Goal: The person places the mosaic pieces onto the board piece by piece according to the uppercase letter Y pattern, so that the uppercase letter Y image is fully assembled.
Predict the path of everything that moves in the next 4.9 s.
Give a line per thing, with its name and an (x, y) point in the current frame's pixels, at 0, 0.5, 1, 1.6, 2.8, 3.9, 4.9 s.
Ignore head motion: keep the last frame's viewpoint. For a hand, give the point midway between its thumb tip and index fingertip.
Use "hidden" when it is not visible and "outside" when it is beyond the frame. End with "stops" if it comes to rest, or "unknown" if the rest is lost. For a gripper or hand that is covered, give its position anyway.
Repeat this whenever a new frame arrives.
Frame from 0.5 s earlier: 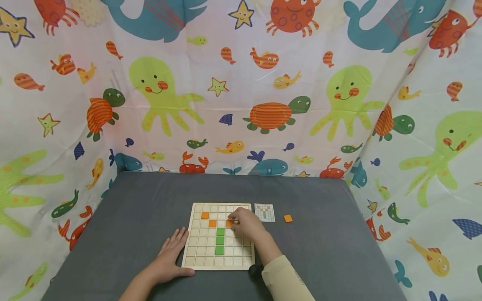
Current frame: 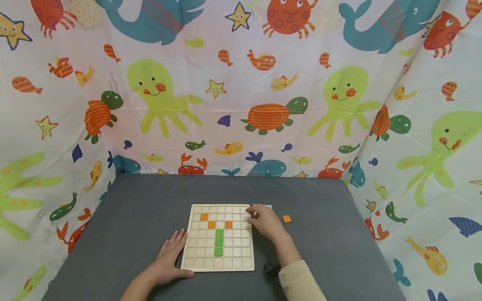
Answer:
orange square mosaic tile: (287, 219) (287, 219) (287, 218) (287, 219) (274, 211) (245, 212) (237, 216)
right hand: (249, 215) (269, 215) (283, 217) (289, 218) (274, 210) (246, 211) (237, 215)

